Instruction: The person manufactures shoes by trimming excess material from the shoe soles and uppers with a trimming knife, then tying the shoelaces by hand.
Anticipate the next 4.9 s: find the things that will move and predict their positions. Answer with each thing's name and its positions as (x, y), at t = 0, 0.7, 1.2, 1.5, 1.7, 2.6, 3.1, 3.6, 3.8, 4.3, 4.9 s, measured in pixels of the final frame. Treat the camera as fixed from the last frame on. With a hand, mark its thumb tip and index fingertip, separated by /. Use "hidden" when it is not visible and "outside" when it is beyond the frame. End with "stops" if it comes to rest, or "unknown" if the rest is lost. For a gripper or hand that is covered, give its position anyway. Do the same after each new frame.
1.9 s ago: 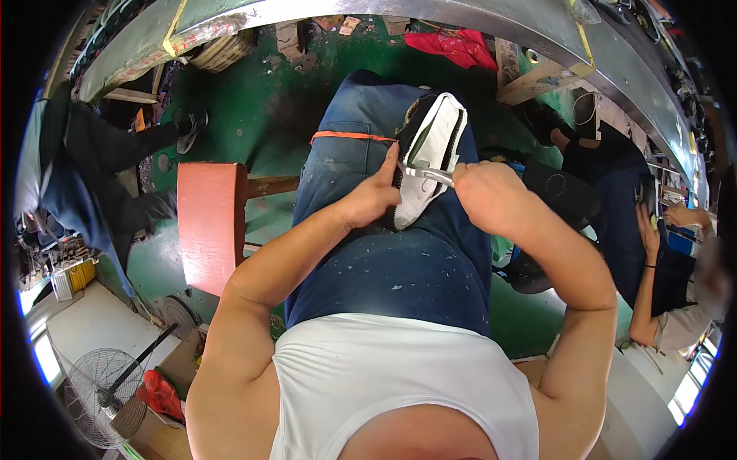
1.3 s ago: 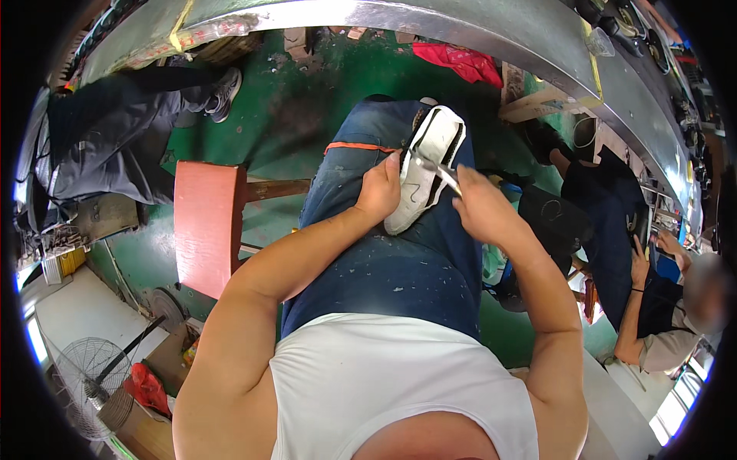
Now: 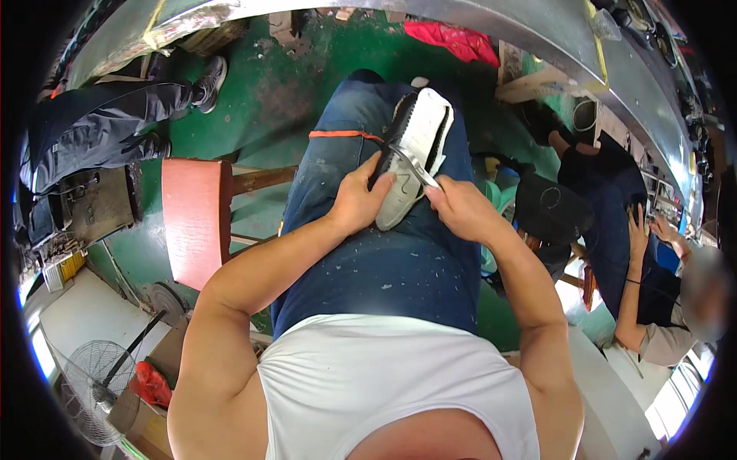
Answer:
metal pliers with yellow handles: (419, 170) (476, 191) (457, 177) (431, 169) (433, 168) (451, 139) (436, 190) (446, 206) (431, 228) (469, 224) (536, 138)
left hand: (394, 182)/(377, 154) (441, 102)/(432, 92) (403, 129)/(412, 131) (394, 130)/(399, 127) (413, 133)/(408, 123) (432, 150)/(413, 137) (434, 147)/(425, 143) (424, 170)/(411, 132) (424, 167)/(404, 125) (407, 200)/(391, 144) (409, 110)/(425, 123)
right hand: (428, 192)/(439, 194) (462, 215)/(459, 201) (463, 200)/(468, 183) (432, 194)/(439, 192) (428, 194)/(433, 194) (462, 160)/(467, 172) (445, 213)/(456, 204) (451, 229)/(456, 230) (440, 248)/(453, 238) (467, 234)/(466, 251) (531, 161)/(530, 167)

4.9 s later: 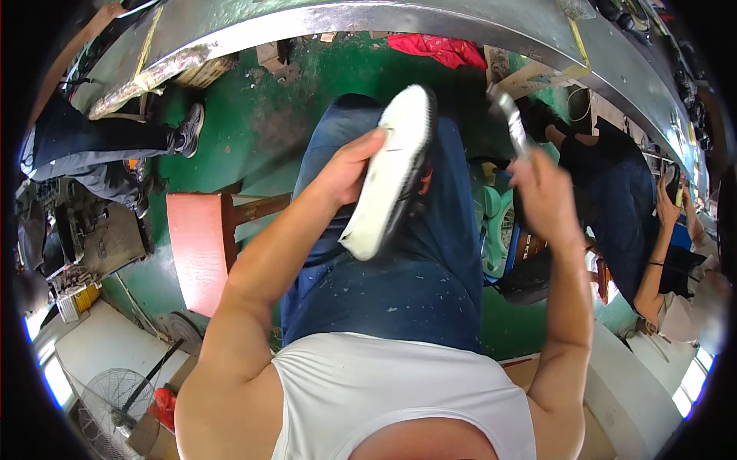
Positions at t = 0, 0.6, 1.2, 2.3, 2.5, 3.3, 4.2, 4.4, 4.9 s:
black leather shoe with orange laces: (391, 172) (387, 158) (384, 164) (386, 142) (389, 160) (394, 147) (401, 169) (389, 170) (361, 123)
metal pliers with yellow handles: (516, 132) (530, 12) stops
left hand: (385, 125)/(406, 134) (369, 148)/(370, 147) (315, 155)/(318, 175) (362, 149)/(367, 143) (294, 162)/(296, 152) (365, 182)/(380, 177) (360, 170)/(368, 155) (341, 142)/(345, 120) (375, 142)/(371, 109)
right hand: (515, 157)/(517, 163) (428, 183)/(427, 171) (440, 211)/(451, 230) (428, 139)/(420, 143) (447, 157)/(436, 157) (429, 150)/(429, 139) (419, 199)/(430, 174) (390, 204)/(412, 163) (363, 220)/(377, 163)

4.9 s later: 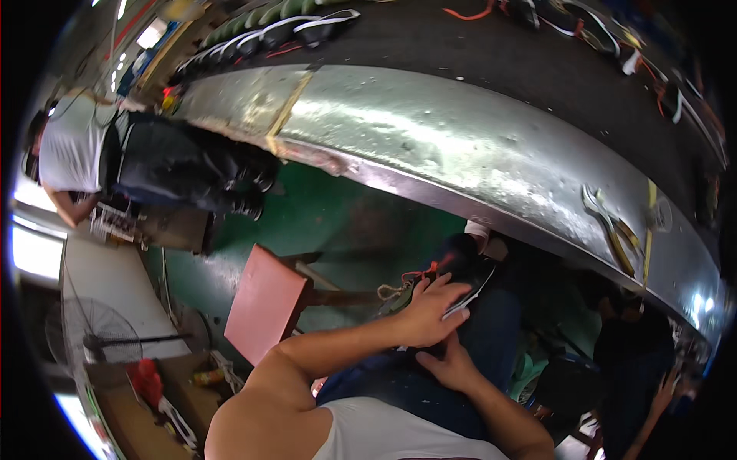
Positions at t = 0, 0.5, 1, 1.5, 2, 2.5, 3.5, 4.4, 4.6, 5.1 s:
black leather shoe with orange laces: (449, 293) (447, 331) (657, 219) (661, 141) (675, 153) stops
metal pliers with yellow handles: (610, 228) (610, 228) (610, 228) (610, 228) (610, 228) (606, 245) (470, 370) (493, 348) (503, 348) (498, 329)
black leather shoe with orange laces: (521, 11) (521, 11) (521, 11) (521, 11) (528, 13) (463, 306) (450, 348) (459, 338) (456, 334) (461, 337)
left hand: (453, 310)/(460, 279) (459, 324)/(450, 308) (500, 132)/(499, 132) (537, 31)/(512, 29) (514, 8)/(515, 17) (411, 345)/(418, 277) (454, 318)/(467, 282) (467, 304)/(478, 278) (467, 301)/(478, 275) (443, 338)/(450, 303)
right hand: (417, 360)/(446, 317) (427, 353)/(446, 330) (665, 241)/(642, 214) (675, 166)/(666, 170) (684, 212)/(684, 207) (596, 272)/(617, 247) (461, 390)/(459, 372) (499, 373)/(502, 365) (495, 372)/(495, 369) (477, 350)/(487, 340)

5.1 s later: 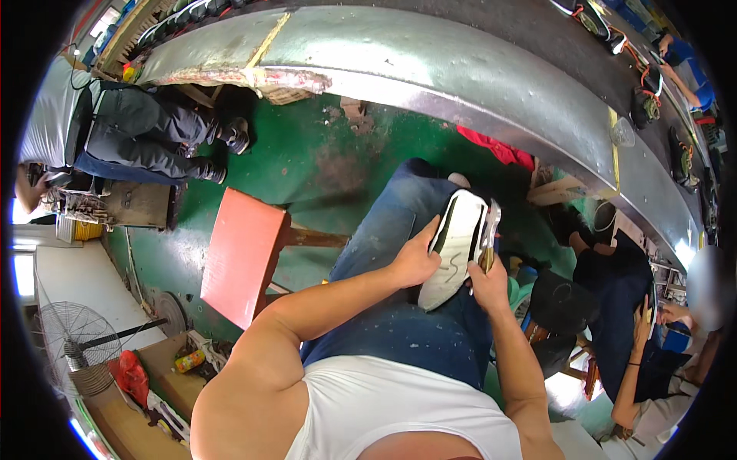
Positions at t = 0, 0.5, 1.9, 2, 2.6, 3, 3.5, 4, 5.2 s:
metal pliers with yellow handles: (489, 236) (477, 287) (498, 228) (484, 231) (491, 269) (500, 272) (480, 271) (469, 253) (488, 225)
black leather shoe with orange laces: (453, 250) (456, 249) (455, 240) (458, 240) (462, 244) (466, 237) (456, 249) (454, 248) (459, 244)
left hand: (434, 251)/(437, 216) (438, 288)/(427, 232) (448, 250)/(461, 222) (451, 255)/(464, 225) (424, 275)/(434, 226) (489, 204)/(476, 180) (445, 235)/(449, 220) (440, 226)/(452, 231) (455, 238)/(455, 209)
right hand: (469, 264)/(476, 256) (484, 307)/(488, 283) (495, 256)/(498, 256) (488, 246)/(492, 245) (487, 285)/(482, 284) (487, 292)/(485, 285) (484, 296)/(487, 277) (476, 278)/(486, 277) (491, 235)/(484, 254)

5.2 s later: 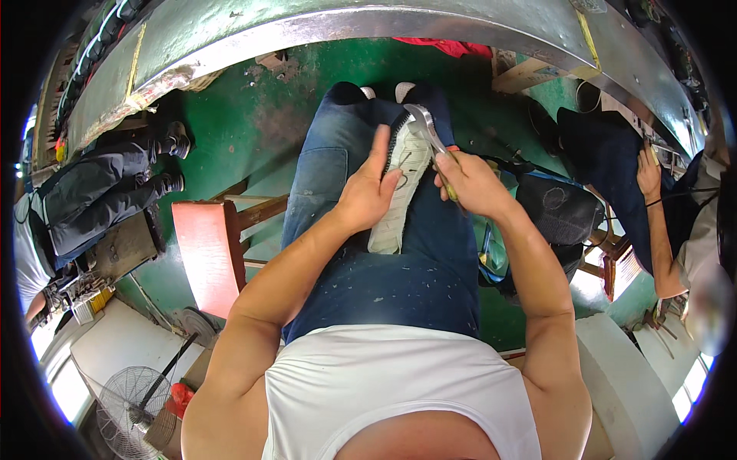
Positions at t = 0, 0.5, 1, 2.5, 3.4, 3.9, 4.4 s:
metal pliers with yellow handles: (435, 145) (425, 221) (402, 222) (421, 214) (517, 4) stops
black leather shoe with orange laces: (400, 182) (395, 184) (393, 183) (405, 177) (383, 175) (379, 166) (371, 155)
left hand: (397, 173)/(388, 138) (402, 172)/(398, 161) (398, 173)/(395, 160) (396, 219)/(374, 164) (369, 189)/(371, 169) (350, 140)/(357, 147) (370, 171)/(377, 170)
right hand: (439, 158)/(441, 180) (442, 243)/(454, 239) (415, 244)/(427, 231) (430, 234)/(443, 230) (414, 200)/(416, 184) (413, 167)/(409, 183) (397, 191)/(394, 175)

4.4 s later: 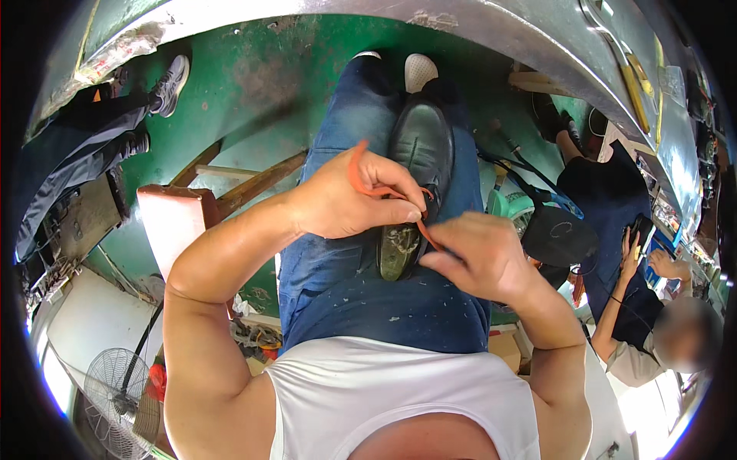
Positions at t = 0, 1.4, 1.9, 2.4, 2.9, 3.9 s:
black leather shoe with orange laces: (415, 184) (414, 187) (417, 199) (418, 191) (423, 208) (420, 189)
left hand: (417, 213)/(422, 207) (381, 208)/(400, 198) (403, 196)/(410, 193) (385, 200)/(393, 180) (384, 182)/(382, 159) (402, 213)/(422, 204)
right hand: (438, 232)/(437, 212) (433, 179)/(432, 173) (432, 210)/(436, 203) (462, 195)/(463, 188) (471, 208)/(498, 203) (410, 225)/(414, 223)

